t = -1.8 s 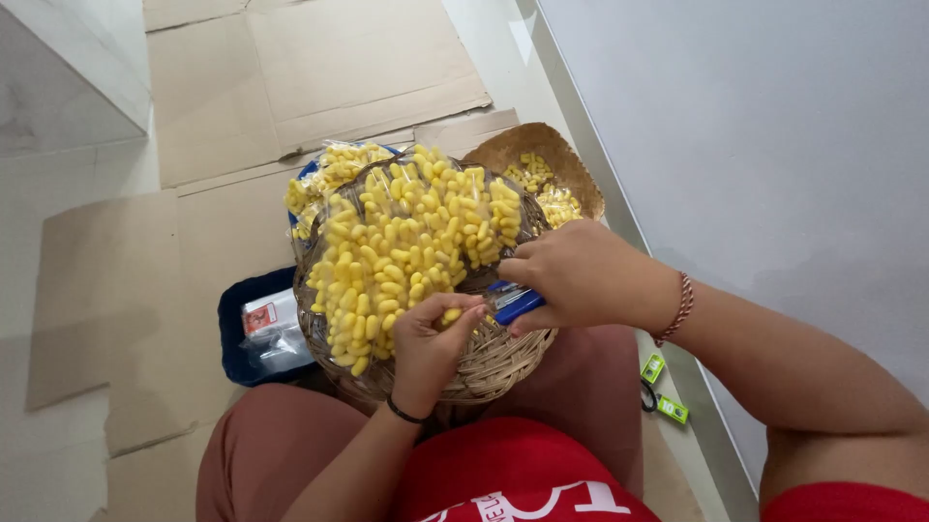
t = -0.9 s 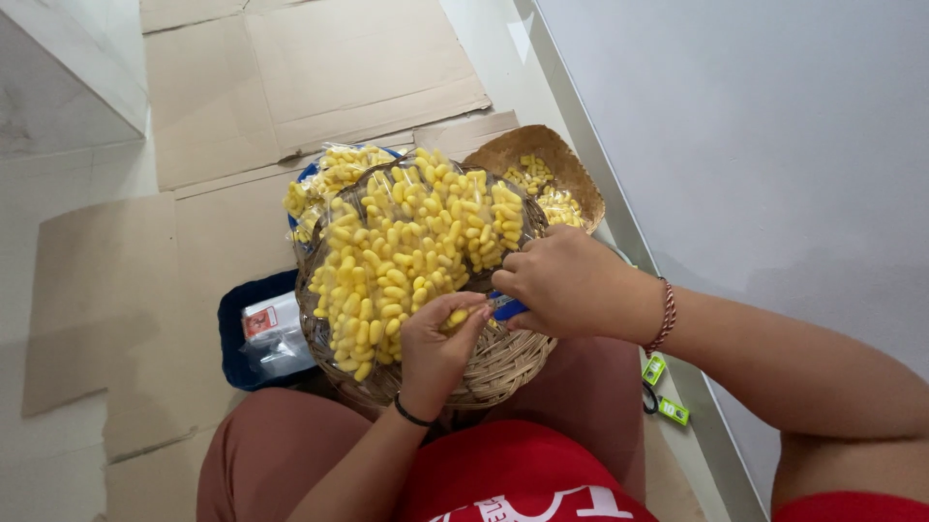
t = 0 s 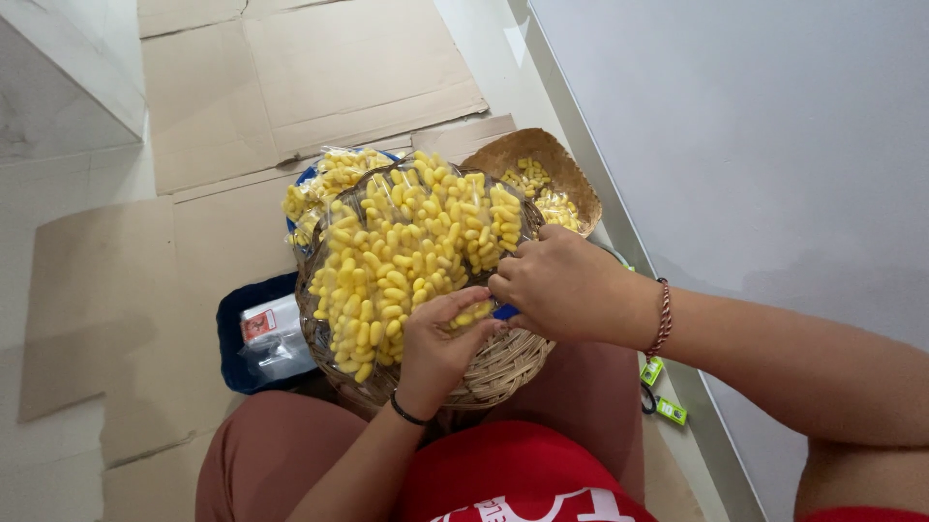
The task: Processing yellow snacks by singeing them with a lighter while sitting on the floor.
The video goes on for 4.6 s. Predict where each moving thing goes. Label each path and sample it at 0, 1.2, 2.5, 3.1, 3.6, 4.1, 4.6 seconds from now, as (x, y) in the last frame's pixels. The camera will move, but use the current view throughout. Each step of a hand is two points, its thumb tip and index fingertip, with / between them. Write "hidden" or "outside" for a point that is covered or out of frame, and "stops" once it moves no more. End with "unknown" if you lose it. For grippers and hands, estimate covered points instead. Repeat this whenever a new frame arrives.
blue stapler: (505, 309) (525, 282) (518, 285) (519, 285) (527, 305) (509, 309) (506, 310)
small clear packet of yellow snacks: (470, 313) (473, 311) (479, 331) (481, 331) (480, 322) (473, 321) (470, 319)
left hand: (504, 326)/(484, 289) (496, 314)/(479, 289) (470, 301)/(476, 305) (478, 307)/(474, 306) (477, 308)/(473, 306) (486, 312)/(486, 306) (488, 312)/(488, 305)
right hand: (517, 322)/(515, 288) (495, 315)/(499, 272) (490, 306)/(496, 287) (490, 305)/(496, 285) (514, 337)/(520, 281) (506, 339)/(521, 295) (509, 336)/(518, 296)

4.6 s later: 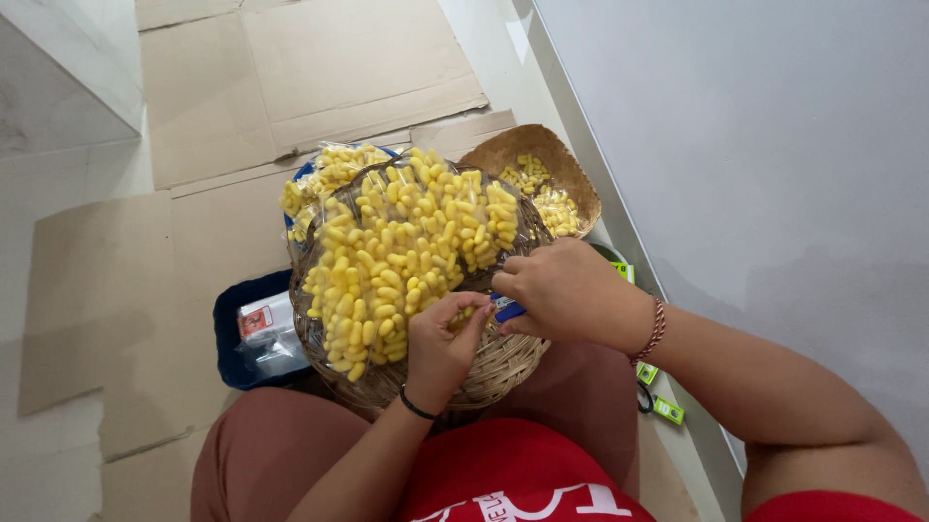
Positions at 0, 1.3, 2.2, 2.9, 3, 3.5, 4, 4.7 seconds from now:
blue stapler: (507, 306) (509, 296) (517, 281) (517, 301) (516, 299) (515, 298) (507, 301) (478, 352)
small clear packet of yellow snacks: (470, 315) (483, 306) (489, 312) (490, 313) (489, 312) (484, 305) (481, 308) (449, 284)
left hand: (488, 308)/(488, 301) (495, 313)/(489, 289) (486, 298)/(489, 292) (493, 302)/(495, 297) (495, 300)/(500, 298) (502, 324)/(491, 273) (522, 326)/(496, 291) (447, 293)/(426, 265)
right hand: (509, 332)/(519, 292) (507, 310)/(521, 280) (492, 308)/(497, 275) (507, 335)/(523, 284) (509, 332)/(524, 286) (513, 326)/(525, 288) (511, 316)/(514, 286) (479, 383)/(474, 326)

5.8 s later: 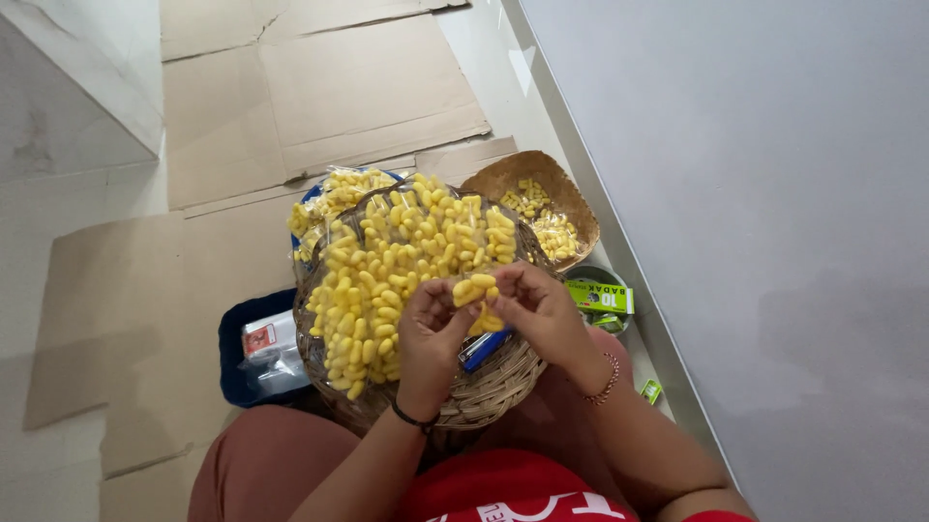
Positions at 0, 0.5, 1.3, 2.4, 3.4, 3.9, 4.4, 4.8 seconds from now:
small clear packet of yellow snacks: (478, 300) (481, 285) (473, 315) (489, 305) (553, 239) hidden hidden hidden
left hand: (483, 303)/(465, 288) (508, 306)/(487, 279) (493, 312)/(481, 315) (495, 321)/(490, 309) (326, 338)/(323, 310) (337, 347)/(334, 323) (356, 370)/(354, 342) (389, 373)/(385, 345)
right hand: (493, 302)/(491, 281) (486, 309)/(494, 300) (479, 341)/(486, 325) (493, 334)/(503, 324) (593, 239)/(623, 219) (527, 262)/(525, 243) (494, 239)/(481, 217) (490, 250)/(499, 251)

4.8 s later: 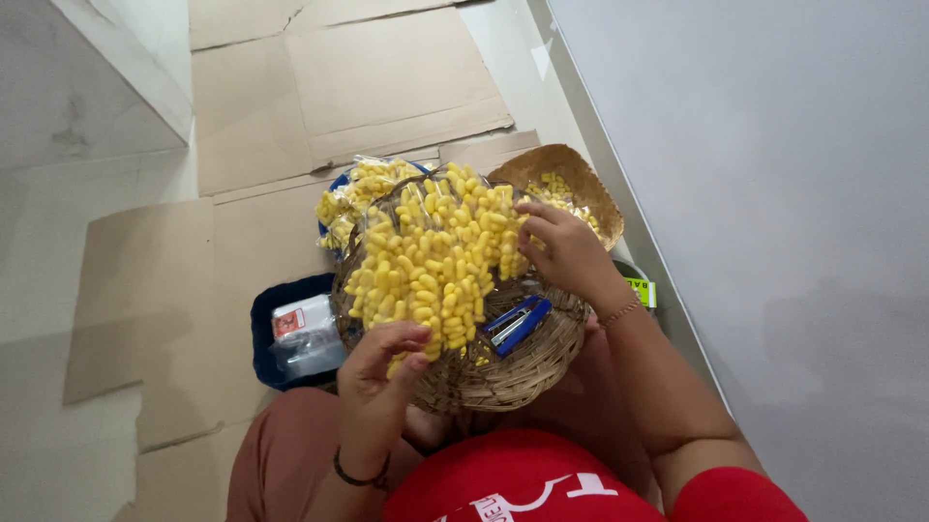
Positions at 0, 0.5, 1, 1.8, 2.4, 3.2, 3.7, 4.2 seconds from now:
small clear packet of yellow snacks: (511, 257) (499, 315) (516, 321) (530, 323) (526, 329) (521, 329) (512, 339) (508, 338)
left hand: (426, 360)/(422, 332) (524, 342)/(502, 277) (532, 346)/(520, 303) (507, 309)/(509, 305) (496, 296)/(493, 301) (537, 327)/(496, 270) (526, 316)/(517, 306) (514, 314)/(506, 305)
right hand: (520, 241)/(530, 241) (514, 325)/(525, 324) (532, 312)/(533, 308) (538, 312)/(540, 317) (540, 302)/(544, 312) (537, 309)/(535, 315) (541, 303)/(541, 305) (511, 360)/(509, 322)

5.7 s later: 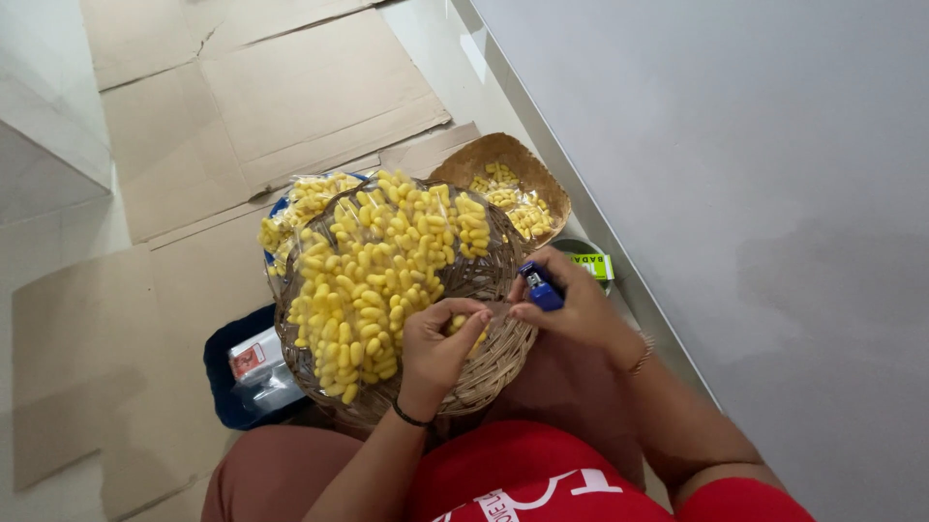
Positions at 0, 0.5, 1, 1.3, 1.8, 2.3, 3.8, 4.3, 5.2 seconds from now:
blue stapler: (541, 287) (535, 316) (528, 313) (527, 315) (526, 318) (519, 324) (521, 301) (518, 293) (511, 319)
right hand: (511, 315)/(521, 275) (535, 352)/(532, 299) (531, 338)/(527, 298) (534, 335)/(529, 298) (536, 335)/(533, 301) (529, 334)/(525, 306) (506, 328)/(507, 304) (500, 323)/(499, 297) (504, 359)/(510, 302)

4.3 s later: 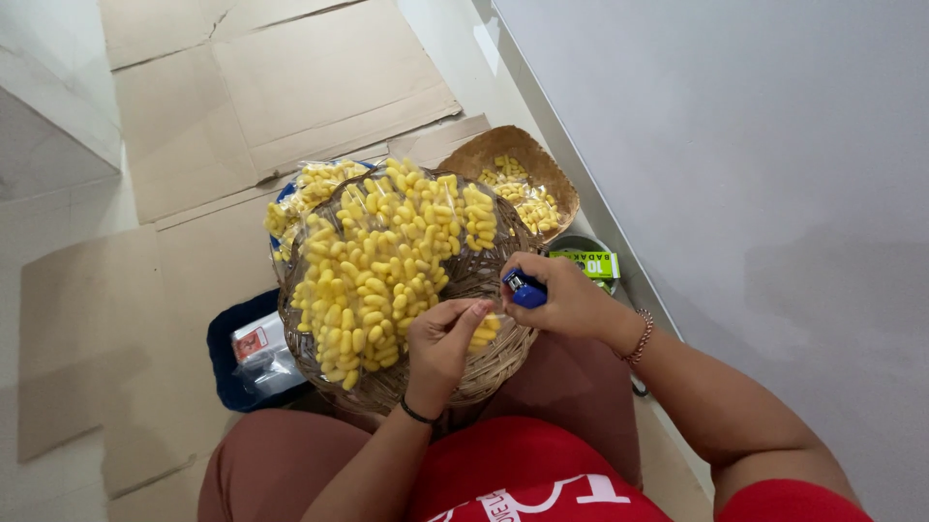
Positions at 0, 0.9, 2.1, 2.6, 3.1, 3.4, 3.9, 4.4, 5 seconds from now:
blue stapler: (524, 289) (516, 315) (514, 325) (511, 325) (504, 321) (505, 315) (509, 315) (524, 302) (512, 312)
small clear packet of yellow snacks: (485, 329) (485, 320) (480, 329) (475, 332) (468, 330) (466, 323) (481, 330) (469, 324) (484, 326)
left hand: (481, 301)/(488, 302) (484, 304)/(493, 304) (514, 340)/(491, 314) (513, 338)/(495, 318) (506, 333)/(487, 322) (503, 328)/(486, 312) (485, 315)/(489, 305) (482, 315)/(476, 300) (479, 311)/(491, 310)
right hand: (504, 318)/(505, 292) (507, 354)/(515, 297) (512, 342)/(519, 312) (506, 339)/(516, 313) (503, 333)/(512, 313) (500, 333)/(512, 305) (510, 350)/(515, 295) (523, 338)/(512, 282) (510, 345)/(518, 297)

